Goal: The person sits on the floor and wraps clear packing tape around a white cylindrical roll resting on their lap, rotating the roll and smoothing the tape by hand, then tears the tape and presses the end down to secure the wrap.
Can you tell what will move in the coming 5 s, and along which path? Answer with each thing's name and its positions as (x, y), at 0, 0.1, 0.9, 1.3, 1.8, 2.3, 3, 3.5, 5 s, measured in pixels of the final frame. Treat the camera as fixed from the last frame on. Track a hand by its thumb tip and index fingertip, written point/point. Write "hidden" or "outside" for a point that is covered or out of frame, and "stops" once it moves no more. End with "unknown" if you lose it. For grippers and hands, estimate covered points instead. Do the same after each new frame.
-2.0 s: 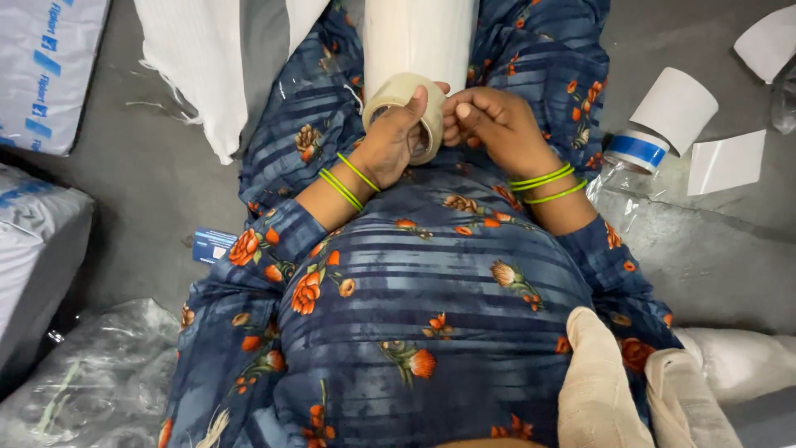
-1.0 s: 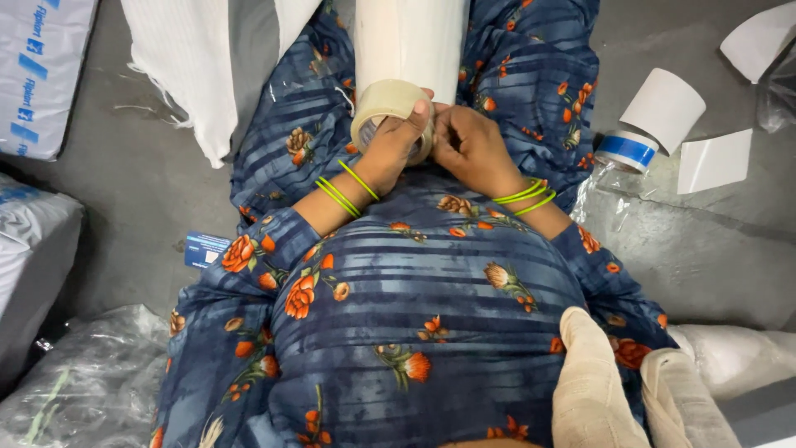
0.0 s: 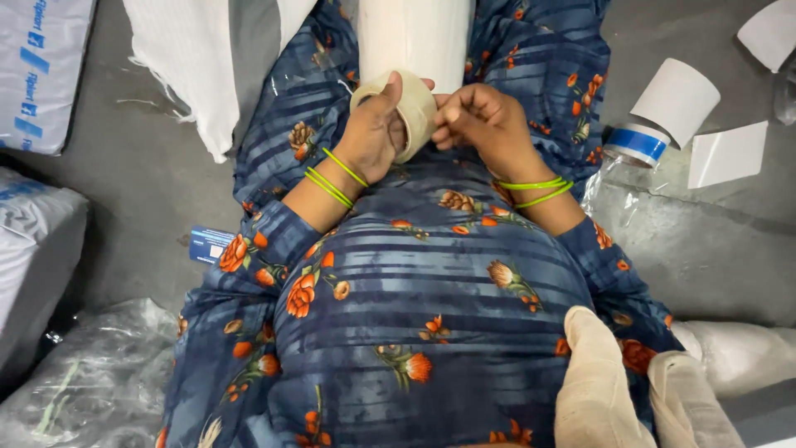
clear packing tape roll: (394, 115) (395, 113) (383, 109) (381, 112) (384, 113) (381, 105) (379, 108) (380, 109) (387, 159)
left hand: (392, 75)/(432, 86) (388, 72)/(430, 80) (408, 91)/(421, 80) (409, 92)/(422, 88) (375, 70)/(411, 77) (373, 72)/(410, 69) (422, 114)/(425, 100) (405, 106)/(420, 93) (419, 194)/(438, 157)
right hand: (451, 110)/(444, 112) (445, 119)/(442, 120) (427, 134)/(439, 132) (430, 131)/(441, 130) (429, 123)/(430, 121) (416, 136)/(419, 138) (424, 126)/(434, 127) (428, 131)/(434, 126) (544, 64)/(548, 65)

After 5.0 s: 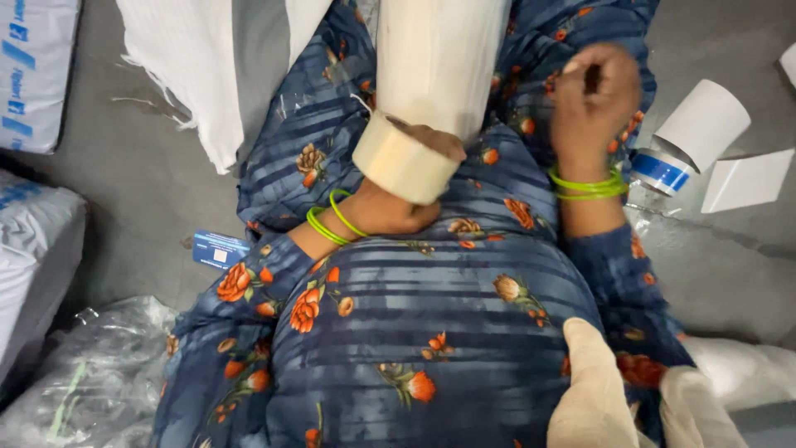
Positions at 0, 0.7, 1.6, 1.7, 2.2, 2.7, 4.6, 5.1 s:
clear packing tape roll: (404, 158) (399, 128) (407, 124) (414, 126) (481, 93) (490, 87) (593, 298) (578, 256)
left hand: (436, 195)/(457, 158) (431, 174)/(442, 125) (441, 179)/(450, 125) (444, 184)/(456, 128) (442, 134)/(425, 103) (434, 109)/(429, 94) unknown
right hand: (576, 62)/(580, 63) (440, 156)/(443, 145) (464, 129)/(464, 126) (479, 117)/(472, 112) (479, 135)/(482, 120) (453, 139)/(468, 120) (555, 337)/(615, 280) (546, 296)/(597, 232)

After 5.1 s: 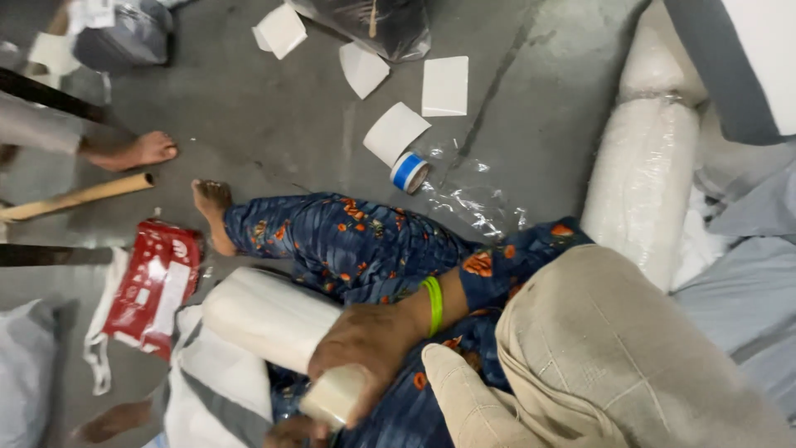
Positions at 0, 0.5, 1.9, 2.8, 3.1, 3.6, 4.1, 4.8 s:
clear packing tape roll: (336, 396) (325, 372) (339, 332) (289, 356) (267, 369) (272, 375) (268, 379) (337, 419)
right hand: (361, 423)/(322, 381) (338, 389)/(319, 349) (380, 348)/(339, 330) (346, 375)/(273, 362) (332, 389)/(253, 371) (333, 372)/(314, 375) (332, 393)/(315, 375) (383, 394)/(391, 400)

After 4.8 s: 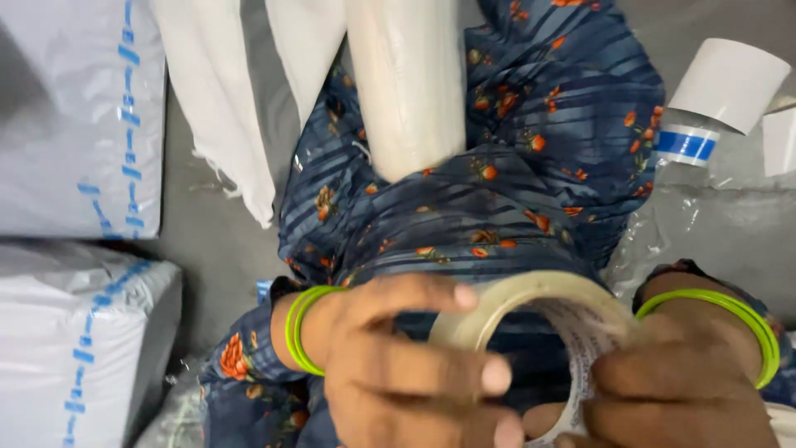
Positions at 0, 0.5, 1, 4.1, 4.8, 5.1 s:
clear packing tape roll: (535, 358) (564, 375) (536, 365) outside (477, 201) (498, 240)
left hand: (458, 413)/(503, 428) (519, 391)/(506, 424) (508, 389)/(503, 402) outside (455, 382)/(448, 294) (398, 360)/(423, 276)

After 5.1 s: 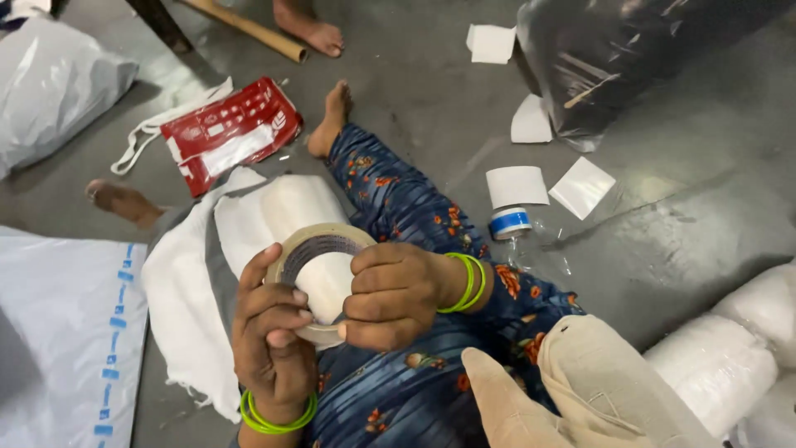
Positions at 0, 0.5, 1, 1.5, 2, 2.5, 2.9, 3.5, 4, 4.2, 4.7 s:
clear packing tape roll: (323, 281) (321, 279) (313, 292) (311, 300) (333, 297) (359, 299) (410, 215) (368, 257) (373, 228) (373, 222) (392, 222)
left hand: (287, 331)/(311, 318) (266, 305)/(282, 284) (233, 297)/(254, 279) (213, 298)/(212, 275) (241, 290)/(239, 268) (219, 303)/(217, 280) (207, 296)/(218, 275) (331, 289)/(321, 271) (346, 297)/(337, 289) (354, 298)/(345, 290) (356, 309)/(343, 285)
right hand: (356, 327)/(347, 328) (327, 330)/(328, 311) (315, 338)/(302, 334) (312, 346)/(299, 345) (354, 335)/(347, 296) (389, 327)/(374, 261) (445, 210)/(416, 180) (408, 210)/(377, 214) (416, 192)/(378, 201) (416, 188)/(378, 199) (427, 208)/(399, 182)

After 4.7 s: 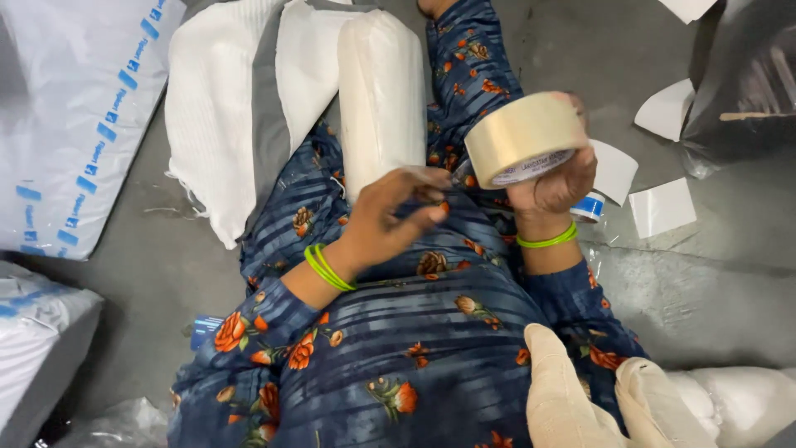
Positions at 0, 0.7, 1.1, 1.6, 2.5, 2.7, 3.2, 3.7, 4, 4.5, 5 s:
clear packing tape roll: (526, 139) (458, 192) (429, 198) (393, 198) (381, 190) (383, 189) (376, 192) (379, 194) (382, 190) (382, 191) (388, 194)
left hand: (438, 211)/(438, 178) (293, 169)/(280, 144) (289, 319)/(276, 297) (340, 256)/(326, 197) (376, 182)/(378, 173) (384, 186)/(384, 172) (391, 190)/(390, 172) (394, 195)/(391, 176) (379, 187)/(371, 171) (405, 207)/(393, 178) (413, 220)/(410, 201)
right hand: (591, 150)/(565, 98) (481, 216)/(471, 150) (444, 220)/(433, 161) (416, 230)/(392, 175) (398, 203)/(399, 173) (396, 202)/(402, 176) (403, 195)/(413, 193) (421, 191)/(430, 189) (440, 177)/(444, 180) (417, 199)/(423, 197) (423, 201)/(434, 202)

